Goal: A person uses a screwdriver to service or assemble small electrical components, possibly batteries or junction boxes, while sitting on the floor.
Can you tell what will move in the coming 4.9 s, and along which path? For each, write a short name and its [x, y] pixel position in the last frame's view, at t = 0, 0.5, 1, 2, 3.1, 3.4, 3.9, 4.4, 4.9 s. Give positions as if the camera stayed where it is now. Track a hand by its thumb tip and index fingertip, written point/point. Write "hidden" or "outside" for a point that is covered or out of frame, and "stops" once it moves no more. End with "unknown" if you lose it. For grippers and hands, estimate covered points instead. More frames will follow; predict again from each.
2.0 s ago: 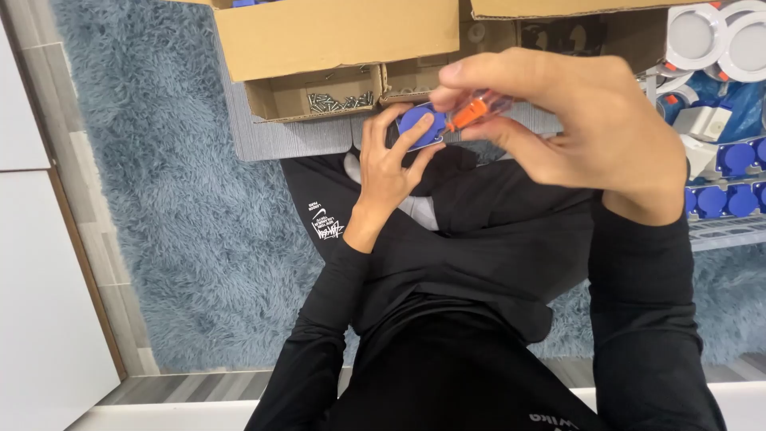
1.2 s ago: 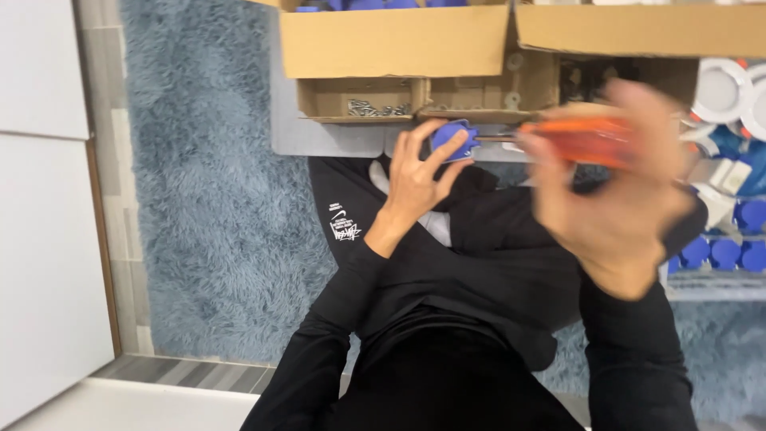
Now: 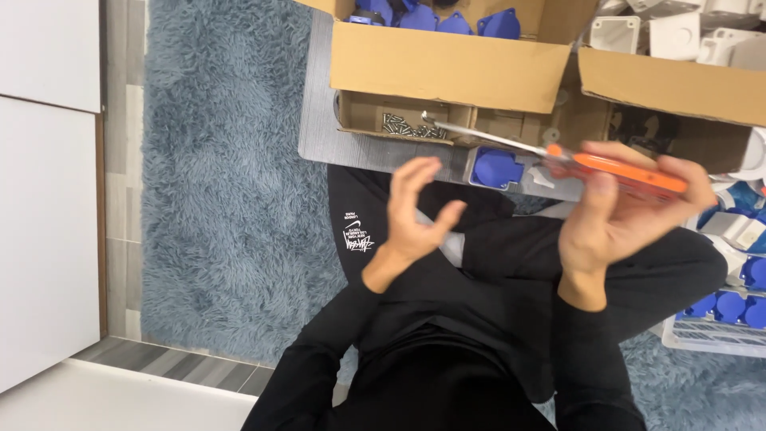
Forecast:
orange-handled screwdriver: [563, 156] [604, 221] [610, 227] [704, 171] [623, 135] [634, 139] [613, 132] [626, 140] [614, 133]
small metal screw: [427, 117] [458, 194] [462, 202] [549, 177] [570, 177] [584, 181] [576, 178] [582, 180] [568, 178]
left hand: [459, 203]/[436, 164] [451, 208]/[457, 178] [460, 209]/[464, 195] [505, 189]/[484, 151] [511, 194]/[493, 161] stops
right hand: [601, 167]/[658, 165] [673, 234]/[727, 225] [679, 238]/[733, 229] [726, 159]/outside [574, 106]/[664, 53] [633, 164]/[664, 76] [570, 122]/[636, 63] [622, 159]/[632, 87] [568, 120]/[643, 60]

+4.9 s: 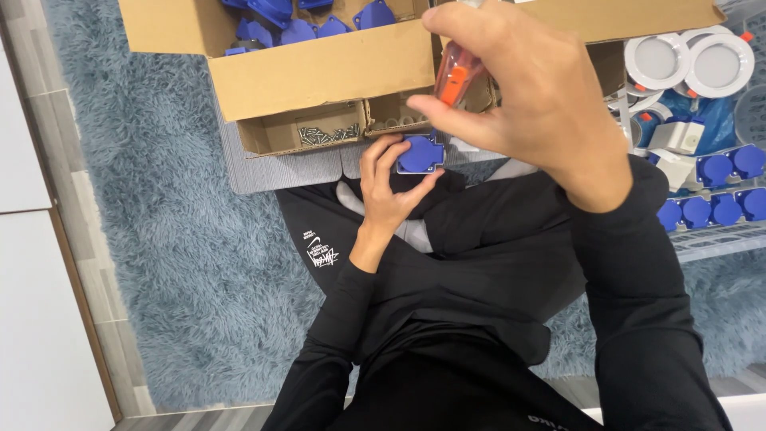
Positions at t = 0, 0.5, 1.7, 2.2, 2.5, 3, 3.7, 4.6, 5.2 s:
orange-handled screwdriver: [452, 86] [444, 90] [446, 88] [448, 104] [445, 104] [448, 97] [460, 108] [456, 115] [460, 119]
right hand: [420, 87]/[433, 16] [469, 107]/[418, 16] [431, 105]/[416, 25] [386, 107]/[424, 54] [452, 124]/[417, 51] [426, 107]/[439, 37] [429, 113]/[464, 49] [447, 132]/[455, 60] [443, 126]/[466, 69]

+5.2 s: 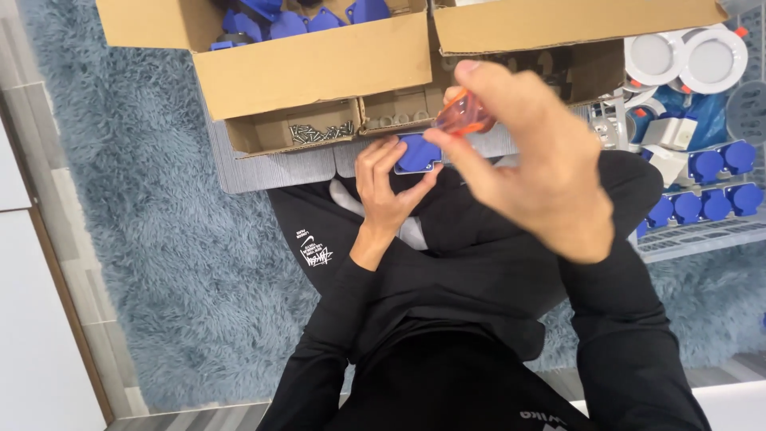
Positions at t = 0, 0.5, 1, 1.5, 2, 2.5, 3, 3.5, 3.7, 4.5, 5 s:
orange-handled screwdriver: [460, 117] [511, 114] [377, 108] [359, 114] [430, 129] [506, 171] [531, 199] [540, 200] [527, 213] [545, 193] [540, 154]
small metal screw: hidden hidden hidden hidden [316, 121] [380, 173] [409, 208] [432, 223] [442, 265] [459, 235] [449, 184]
left hand: [436, 164]/[400, 147] [435, 165]/[401, 147] [435, 161]/[399, 145] [406, 202]/[379, 179] [389, 214]/[365, 192] [362, 214]/[345, 181] [409, 218]/[408, 203] [428, 229]/[430, 223] [438, 222]/[435, 196] [434, 174]/[415, 140] [426, 179]/[412, 142]
right hand: [441, 124]/[468, 65] [551, 109]/[649, 68] [408, 108]/[432, 84] [385, 118]/[408, 89] [474, 130]/[507, 111] [560, 171]/[599, 154] [582, 198]/[620, 178] [593, 193]/[628, 162] [567, 197]/[605, 149] [583, 178]/[638, 122] [571, 143]/[659, 94]

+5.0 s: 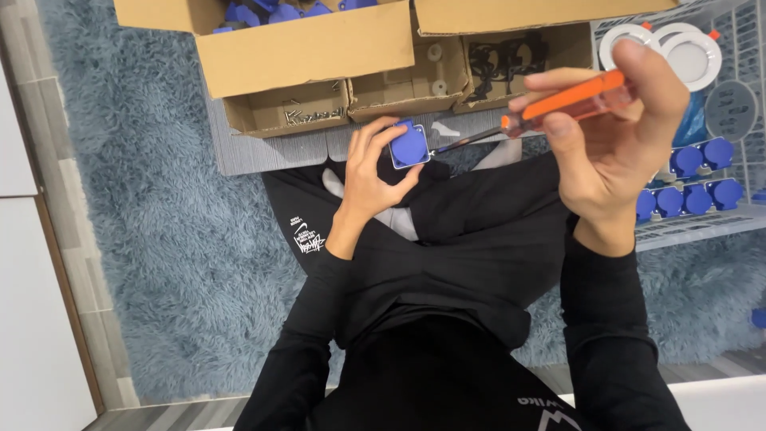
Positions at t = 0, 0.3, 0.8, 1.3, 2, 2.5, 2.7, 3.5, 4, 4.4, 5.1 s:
orange-handled screwdriver: [517, 122] [489, 120] [483, 111] [483, 101] [481, 102] [478, 145] [475, 125] [466, 101] [465, 102] [452, 113] [464, 101]
blue-capped socket box: [408, 145] [409, 147] [414, 150] [413, 149] [413, 150] [414, 151] [415, 150] [403, 154] [406, 157] [403, 163] [413, 151]
small metal screw: [431, 154] [424, 154] [433, 150] [440, 144] [444, 141] hidden hidden hidden hidden hidden hidden
left hand: [417, 166]/[402, 127] [421, 165]/[402, 132] [421, 175]/[404, 140] [425, 173]/[402, 139] [427, 174]/[401, 140] [428, 173]/[402, 139] [428, 174]/[402, 139] [418, 175]/[392, 145] [421, 173]/[392, 145] [422, 172]/[393, 142] [426, 172]/[400, 139]
right hand: [548, 114]/[623, 53] [504, 115]/[561, 51] [471, 127]/[498, 50] [468, 115]/[487, 37] [431, 95]/[477, 41] [522, 157]/[463, 131] [467, 151]/[458, 92] [456, 122]/[444, 59] [433, 119]/[447, 53] [398, 93]/[441, 49] [448, 120]/[448, 53]

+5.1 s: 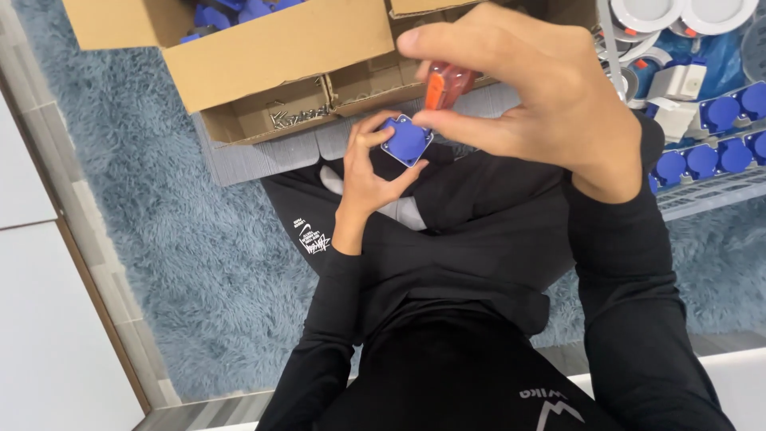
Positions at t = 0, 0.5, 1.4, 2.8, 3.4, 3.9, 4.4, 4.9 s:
orange-handled screwdriver: [439, 91] [450, 106] [449, 97] [444, 110] [442, 104] [445, 118] [442, 118] [448, 110]
blue-capped socket box: [407, 140] [403, 145] [399, 144] [395, 146] [395, 142] [393, 145] stops
right hand: [427, 112]/[412, 41] [374, 105]/[426, 43] [384, 105]/[426, 35] [374, 114]/[419, 52] [425, 128]/[419, 58] [377, 128]/[421, 55] [429, 134]/[418, 72] [417, 108]/[436, 31]

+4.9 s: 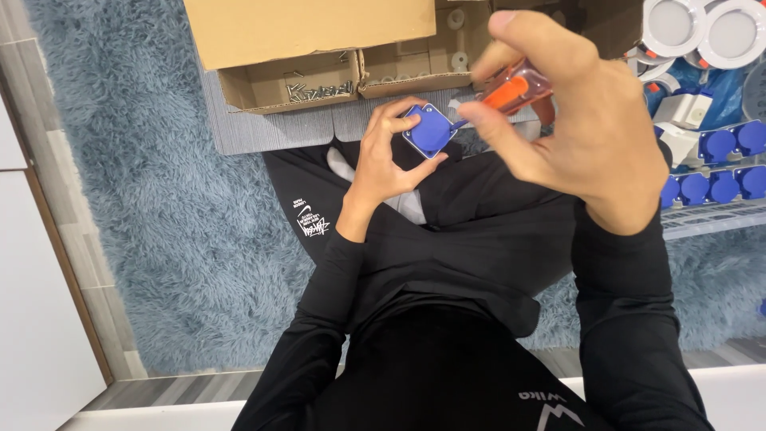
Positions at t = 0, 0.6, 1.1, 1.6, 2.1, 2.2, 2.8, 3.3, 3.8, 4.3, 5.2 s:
orange-handled screwdriver: [500, 98] [516, 76] [355, 78] [345, 75] [355, 77] [354, 77] [478, 136] [511, 176] [517, 178] stops
blue-capped socket box: [429, 131] [419, 131] [394, 125] [398, 117] [398, 129] stops
small metal screw: hidden hidden hidden hidden hidden hidden [335, 114] [384, 174] [389, 178] [389, 182] [397, 192]
left hand: [442, 155]/[418, 120] [444, 157]/[413, 117] [441, 149]/[405, 113] [436, 139]/[416, 119] [436, 173]/[389, 138] [427, 183]/[388, 155] [372, 194]/[364, 182] [378, 184]/[389, 161] [390, 190]/[388, 173] [392, 193]/[390, 179] [398, 200]/[394, 190]
right hand: [461, 94]/[513, 11] [577, 63]/outside [374, 89]/[401, 57] [361, 84]/[380, 59] [373, 88]/[394, 61] [373, 88]/[394, 61] [538, 149]/[578, 133] [574, 179]/[599, 164] [582, 181]/[605, 166] [585, 181]/[609, 167] [579, 173]/[625, 144]

